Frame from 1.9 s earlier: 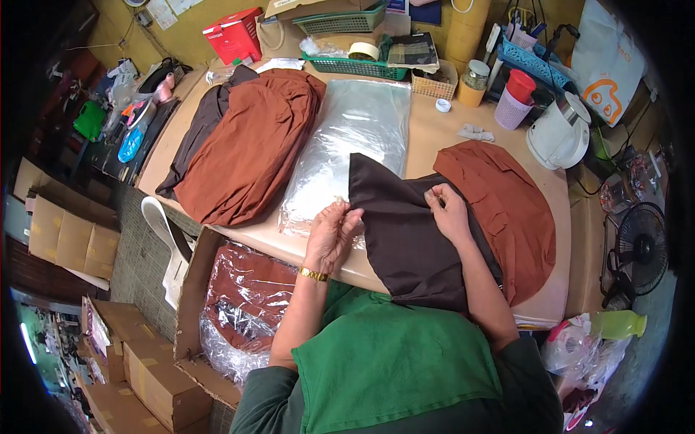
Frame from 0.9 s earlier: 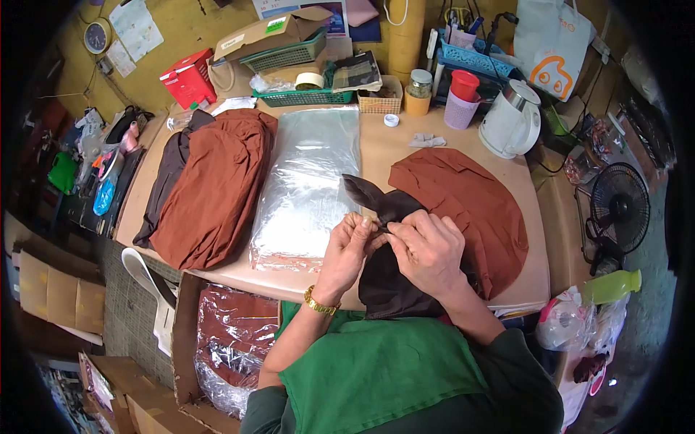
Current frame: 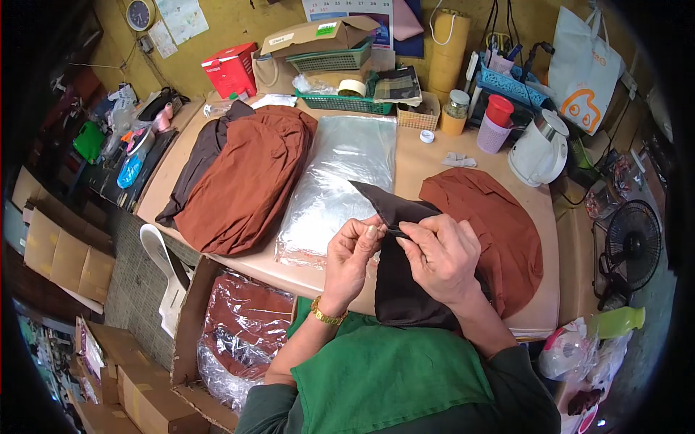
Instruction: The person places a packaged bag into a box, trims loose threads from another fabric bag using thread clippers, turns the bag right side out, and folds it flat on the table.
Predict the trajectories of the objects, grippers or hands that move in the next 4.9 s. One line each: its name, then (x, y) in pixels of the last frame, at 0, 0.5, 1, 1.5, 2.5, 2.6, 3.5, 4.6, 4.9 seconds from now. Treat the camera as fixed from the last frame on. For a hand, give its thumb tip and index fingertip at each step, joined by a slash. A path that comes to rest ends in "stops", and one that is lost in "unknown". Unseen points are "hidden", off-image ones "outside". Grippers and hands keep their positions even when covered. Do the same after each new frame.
black thread clippers: (399, 232) (405, 233) (410, 233) (398, 231) (411, 229) (430, 218) (414, 218) (385, 239) (383, 241)
left hand: (371, 228)/(376, 236) (379, 232)/(383, 240) (378, 233)/(382, 242) (372, 231)/(376, 239) (386, 244)/(384, 250) (383, 242)/(383, 250) (353, 225)/(358, 234) (348, 229)/(357, 236) (350, 230)/(360, 237)
right hand: (407, 241)/(409, 227) (410, 238)/(422, 240) (407, 237)/(425, 236) (405, 240)/(410, 227) (404, 235)/(411, 220) (408, 214)/(414, 202) (397, 218)/(405, 213) (391, 244)/(399, 239) (389, 247)/(400, 241)

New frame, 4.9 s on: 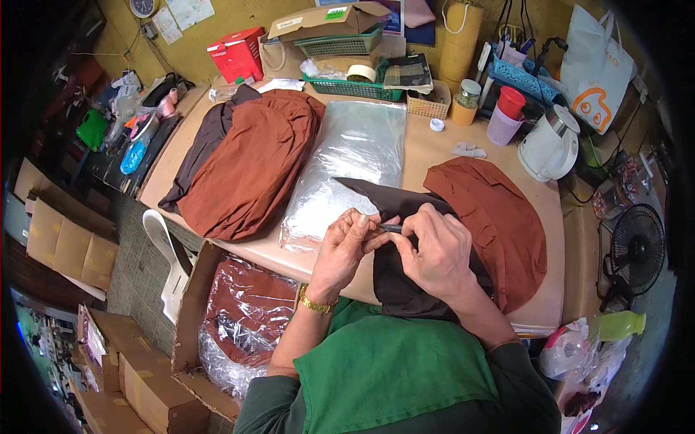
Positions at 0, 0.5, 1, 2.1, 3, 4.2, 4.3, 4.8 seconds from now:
rust-brown fabric bag with dark lining: (469, 228) (463, 233) (468, 232) (467, 229) (468, 219) (459, 198) (459, 201) (461, 203)
black thread clippers: (393, 229) (437, 203) (450, 194) (455, 190) (456, 179) hidden hidden hidden
left hand: (359, 217)/(369, 224) (266, 202)/(285, 216) (382, 219)/(377, 224) (394, 224)/(380, 229) (411, 248)/(392, 250) (381, 269)/(374, 284) (376, 261)/(373, 278) (400, 276)/(387, 268)
right hand: (399, 235)/(411, 230) (434, 208)/(438, 201) (449, 197)/(453, 192) (452, 191)/(458, 187) (453, 177)/(459, 176) (431, 235)/(430, 214) (445, 259)/(445, 234) (420, 256)/(413, 237)

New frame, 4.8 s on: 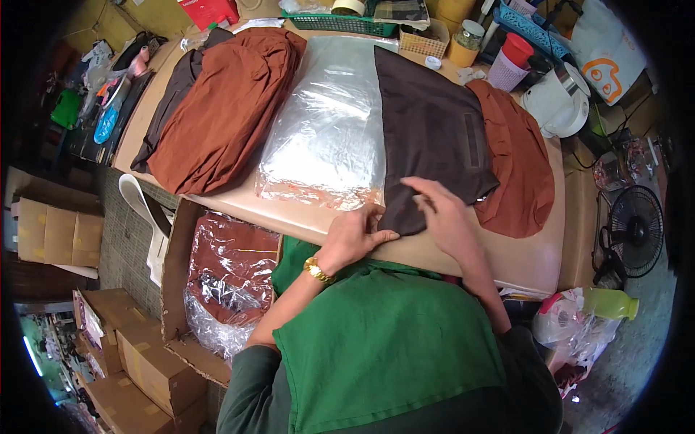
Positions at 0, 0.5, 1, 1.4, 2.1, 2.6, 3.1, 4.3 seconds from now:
black thread clippers: hidden (408, 197) (409, 213) (399, 213) (436, 178) (447, 172) stops
left hand: (392, 227)/(377, 216) (373, 217)/(372, 222) (371, 208)/(379, 212) (379, 211)/(383, 213) (395, 237)/(385, 241) (398, 212)/(389, 190) (305, 254)/(284, 264) (381, 246)/(371, 243)
right hand: (416, 204)/(408, 182) (403, 197)/(403, 185) (410, 221)/(414, 207) (407, 221)/(414, 217) (429, 178)/(438, 168) (440, 171)/(449, 166) stops

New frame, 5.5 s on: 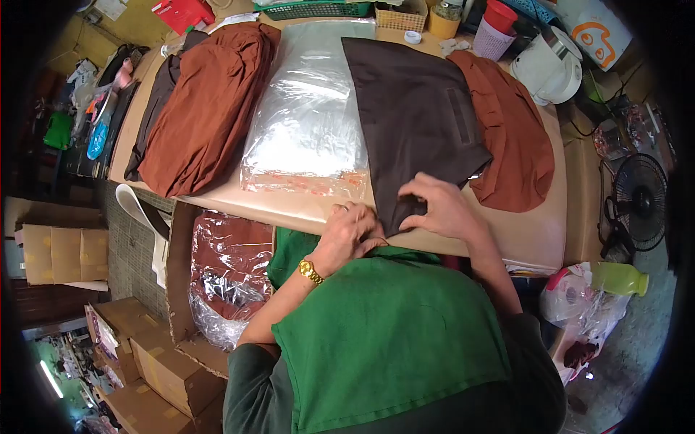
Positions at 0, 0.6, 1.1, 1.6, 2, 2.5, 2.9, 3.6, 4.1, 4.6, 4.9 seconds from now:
rust-brown fabric bag with dark lining: (456, 128) (461, 117) (452, 138) (449, 174) (400, 118) (410, 135) (414, 136) (373, 132) (416, 159) (403, 156) (391, 137)
black thread clippers: (415, 203) (440, 171) hidden hidden hidden hidden hidden hidden hidden (416, 56) (416, 56)
left hand: (380, 243)/(374, 229) (368, 218)/(361, 222) (353, 239)/(343, 239) (361, 236)/(348, 215) (312, 238)/(293, 234) (338, 260)/(330, 254) (321, 250)/(313, 244) (268, 203)/(280, 195) (299, 240)/(297, 229) (313, 237)/(295, 196) (290, 226)/(276, 184)
right hand: (405, 210)/(411, 196) (424, 170)/(431, 175) (447, 167)/(438, 152) (351, 83)/(355, 69) (430, 18)/(425, 20) (441, 73)/(437, 77) (440, 45)/(429, 38) (414, 57)/(412, 41) (457, 126)/(447, 116) (352, 57)/(369, 30) (365, 32)/(357, 20)

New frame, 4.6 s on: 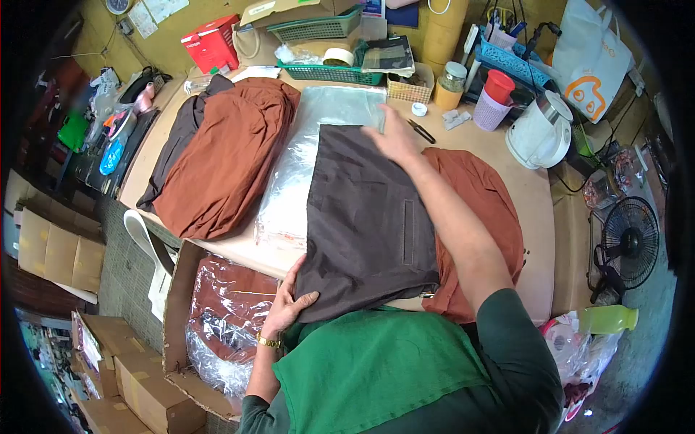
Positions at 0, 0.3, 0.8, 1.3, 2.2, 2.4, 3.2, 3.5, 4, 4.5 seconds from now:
rust-brown fabric bag with dark lining: (404, 228) (395, 214) (418, 240) (428, 240) (374, 204) (374, 201) (368, 214) (349, 220) (342, 215) (339, 219)
left hand: (320, 295)/(306, 258) (302, 285)/(293, 247) (312, 291)/(324, 279) (343, 250)/(359, 222) (342, 216)/(329, 207) (383, 207)/(367, 197) (360, 215)/(367, 204) (362, 218)/(359, 212) (357, 214)/(360, 210) (355, 233)/(345, 200)
right hand: (365, 131)/(381, 104) (380, 111)/(373, 98) (437, 162)/(440, 166) (377, 229)/(360, 198) (466, 231)/(454, 217) (463, 236)/(449, 221) (391, 251)/(382, 233) (386, 264)/(380, 251) (374, 261)/(370, 241) (377, 258)/(370, 244)

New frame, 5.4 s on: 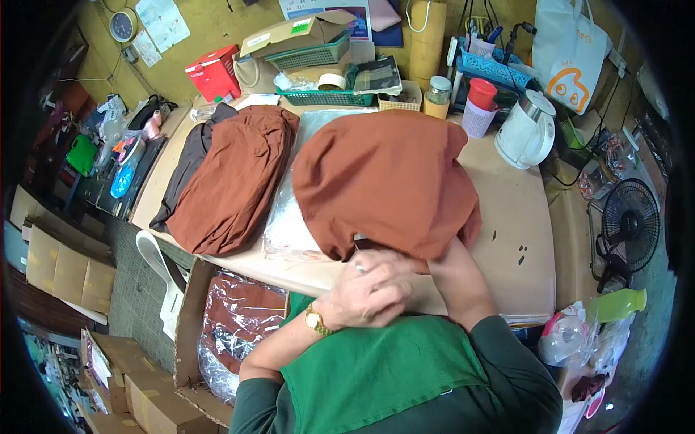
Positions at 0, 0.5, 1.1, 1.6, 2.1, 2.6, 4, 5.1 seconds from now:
rust-brown fabric bag with dark lining: (386, 187) (370, 194) (372, 198) (391, 217) (370, 221) (371, 226) (380, 221) (385, 223)
left hand: (400, 295)/(413, 289) (348, 201)/(333, 191) (358, 258)/(342, 251) (338, 262)/(336, 250) (292, 244)/(290, 242) (346, 252)/(348, 244) (382, 265)/(382, 244) (385, 286)/(379, 261)
right hand: (401, 189)/(399, 164) (432, 150)/(424, 132) (407, 195)/(418, 172) (387, 218)/(394, 193) (371, 195)/(376, 176) (370, 271)/(362, 249) (397, 288)/(397, 266) (429, 230)/(432, 212)

